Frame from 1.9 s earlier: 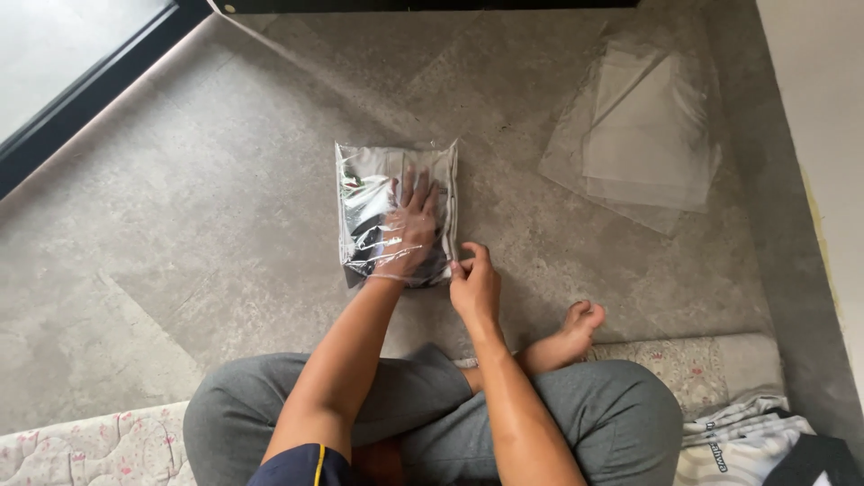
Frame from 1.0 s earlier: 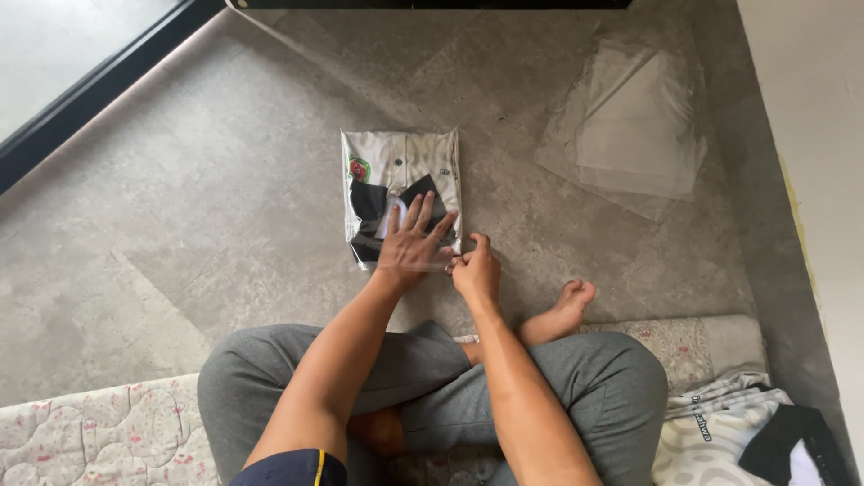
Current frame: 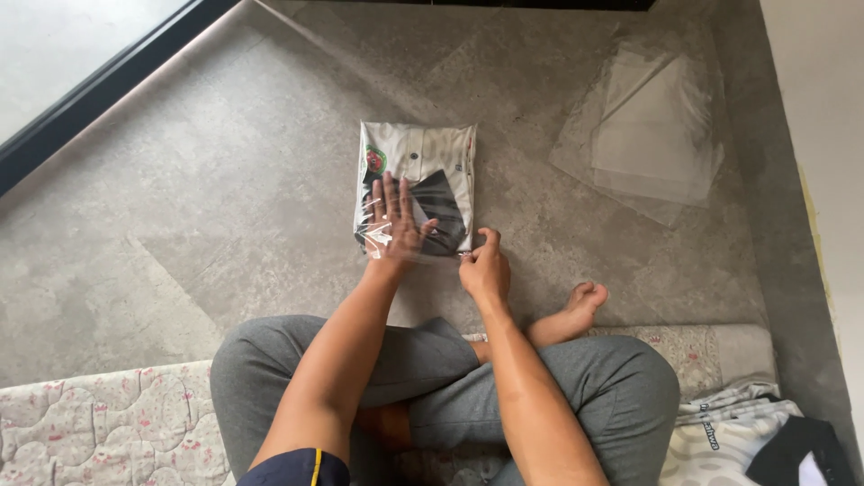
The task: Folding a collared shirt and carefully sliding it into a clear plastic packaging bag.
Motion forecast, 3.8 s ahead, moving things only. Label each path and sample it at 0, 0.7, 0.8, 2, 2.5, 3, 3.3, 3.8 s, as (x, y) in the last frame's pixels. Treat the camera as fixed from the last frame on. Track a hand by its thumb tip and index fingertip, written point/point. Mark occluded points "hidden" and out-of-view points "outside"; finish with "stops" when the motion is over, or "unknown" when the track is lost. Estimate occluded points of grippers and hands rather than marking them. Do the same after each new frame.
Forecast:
folded collared shirt in a clear plastic bag: (416, 192) (419, 186) (416, 184) (417, 170) stops
left hand: (438, 221)/(404, 180) (458, 203)/(456, 169) (463, 201)/(456, 165) (473, 169)/(466, 132) (476, 168)/(471, 129) (473, 160)/(468, 123) (469, 150)/(467, 122) (472, 155)/(461, 121)
right hand: (469, 258)/(480, 234) (466, 255)/(486, 224) (463, 255)/(483, 223) (450, 246)/(473, 210) (445, 248)/(471, 211) (444, 243)/(464, 207) (442, 243)/(462, 204) (451, 245)/(460, 208)

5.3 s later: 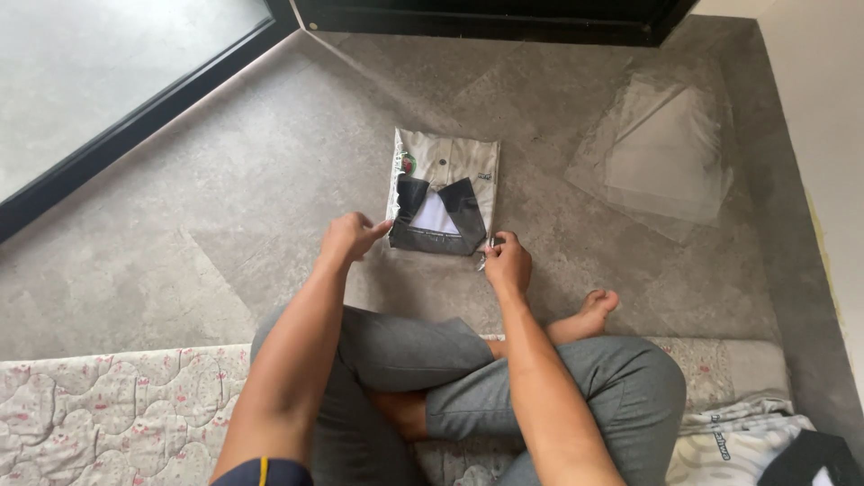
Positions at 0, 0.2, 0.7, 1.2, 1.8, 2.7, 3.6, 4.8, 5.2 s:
folded collared shirt in a clear plastic bag: (443, 193) (441, 198) (452, 206) (451, 205) (449, 203) (445, 202) (436, 217) stops
left hand: (391, 230)/(368, 233) (404, 251)/(387, 242) (404, 267)/(396, 248) (413, 228)/(392, 221) (416, 236)/(391, 223) (419, 260)/(417, 255) (397, 202)/(382, 211) (389, 195)/(374, 187) (421, 204)/(405, 179)
right hand: (489, 251)/(498, 239) (490, 256)/(496, 248) (506, 256)/(513, 251) (465, 284)/(463, 285) (436, 286)/(435, 248) (430, 256)/(430, 221) (398, 256)/(393, 229) (411, 246)/(425, 206) (419, 253)/(419, 209)

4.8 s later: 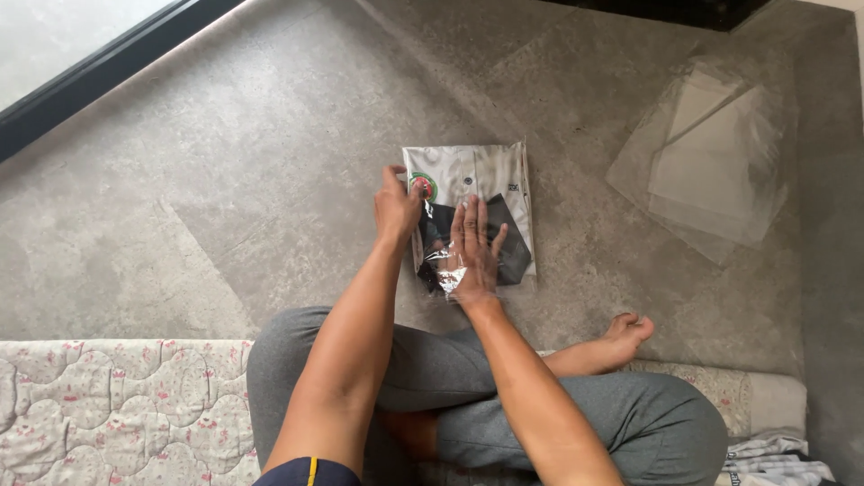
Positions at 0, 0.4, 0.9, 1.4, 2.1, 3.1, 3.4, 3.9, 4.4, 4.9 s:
folded collared shirt in a clear plastic bag: (470, 217) (471, 218) (468, 218) (468, 216) (487, 207) (463, 212) (462, 214) (463, 215) (463, 221) (456, 222)
left hand: (419, 185)/(402, 172) (456, 201)/(441, 170) (443, 192)/(426, 164) (471, 206)/(451, 165) (518, 232)/(499, 184) (517, 280)/(507, 221) (518, 290)/(506, 234) (468, 281)/(461, 277) (506, 311)/(503, 296) (503, 271)/(496, 233)
right hand: (437, 245)/(459, 203) (444, 253)/(451, 205) (444, 255)/(452, 211) (440, 258)/(450, 209) (494, 225)/(510, 193) (432, 278)/(447, 227) (434, 280)/(449, 228) (442, 299)/(457, 250) (523, 274)/(535, 266) (498, 283)/(505, 280)

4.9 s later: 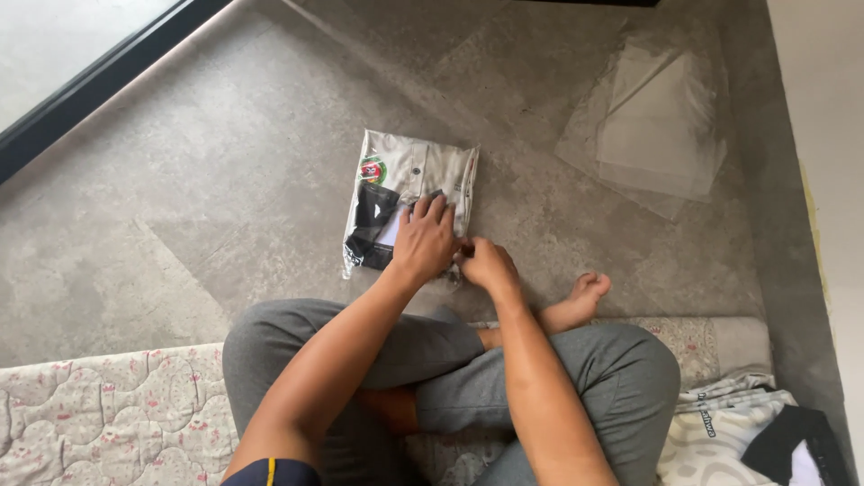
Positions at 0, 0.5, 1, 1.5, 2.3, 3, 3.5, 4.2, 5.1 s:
folded collared shirt in a clear plastic bag: (410, 205) (418, 213) (431, 213) (441, 217) (446, 229) (443, 224) (445, 228) (448, 235) (447, 236)
left hand: (459, 244)/(449, 210) (440, 212)/(437, 191) (405, 190)/(392, 190) (422, 187)/(407, 179) (407, 194)/(402, 187) (433, 190)/(422, 163) (451, 206)/(433, 175) (411, 177)/(398, 179) (399, 175)/(383, 165)
right hand: (458, 257)/(466, 254) (476, 225)/(490, 213) (470, 208)/(494, 200) (491, 207)/(494, 206) (498, 201)/(503, 190) (483, 196)/(494, 170) (466, 211)/(493, 185) (500, 192)/(506, 190) (511, 196)/(523, 177)

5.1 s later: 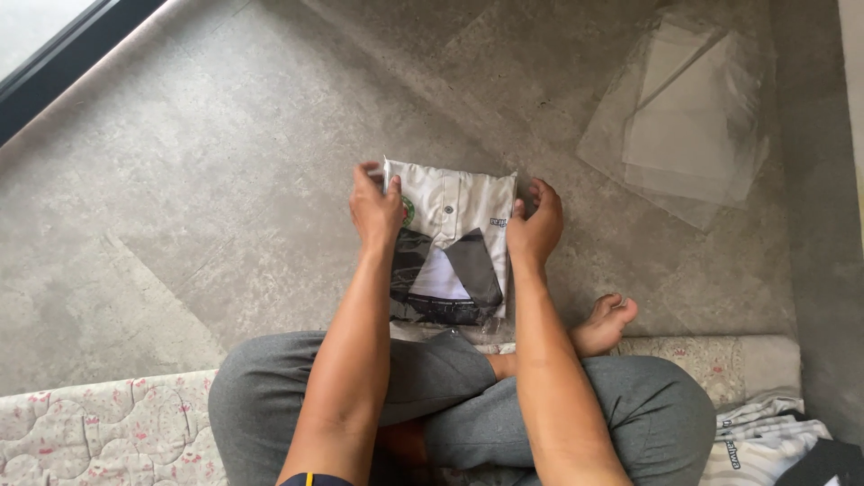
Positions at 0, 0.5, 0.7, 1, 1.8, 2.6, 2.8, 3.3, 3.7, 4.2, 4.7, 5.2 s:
folded collared shirt in a clear plastic bag: (448, 246) (442, 240) (441, 240) (443, 240) (443, 240) (444, 239) (432, 233) (435, 216) (446, 205) (452, 195) stops
left hand: (397, 179)/(380, 168) (452, 217)/(443, 176) (452, 221)/(435, 179) (452, 223)/(419, 174) (447, 211)/(412, 170) (422, 198)/(397, 165) (390, 223)/(356, 174) (391, 267)/(369, 246) (373, 268)/(368, 264) (379, 264)/(376, 263) (379, 260)/(365, 237) (491, 257)/(488, 230)
right hand: (518, 203)/(532, 182) (448, 215)/(466, 187) (446, 219)/(465, 187) (449, 218)/(470, 187) (466, 198)/(506, 168) (489, 241)/(511, 207) (495, 262)/(509, 240) (501, 275)/(507, 266) (498, 275)/(504, 270) (507, 265)/(510, 255) (506, 262)/(508, 255) (508, 258)/(510, 250)

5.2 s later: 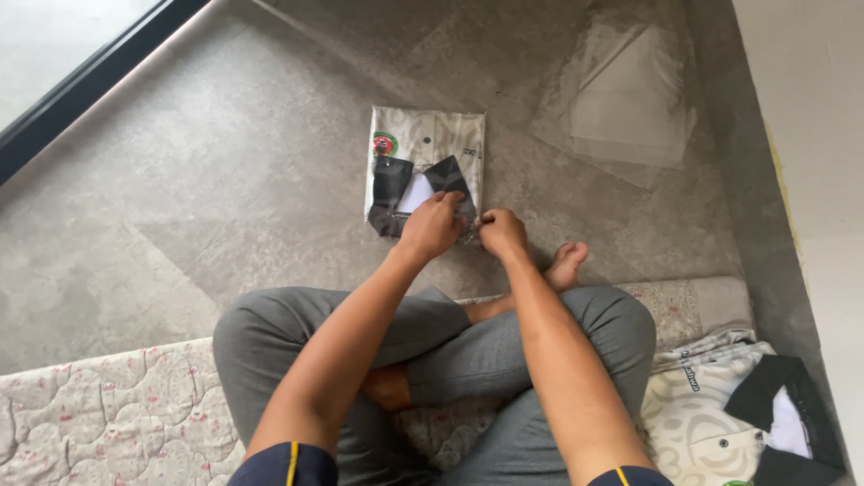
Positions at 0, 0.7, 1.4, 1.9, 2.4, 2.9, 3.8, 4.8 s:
folded collared shirt in a clear plastic bag: (425, 174) (434, 178) (438, 180) (440, 180) (423, 203) (416, 185) (417, 166) (414, 163)
left hand: (460, 219)/(456, 197) (489, 199)/(462, 200) (470, 202)/(465, 184) (425, 184)/(427, 160) (374, 226)/(365, 213) (368, 224)/(344, 207) (420, 269)/(421, 252) (417, 270)/(404, 226)
right hand: (479, 226)/(482, 221) (489, 216)/(479, 204) (494, 196)/(477, 201) (470, 194)/(446, 202) (457, 195)/(473, 180) (473, 200)/(498, 174) (443, 255)/(429, 235) (418, 231)/(403, 210)

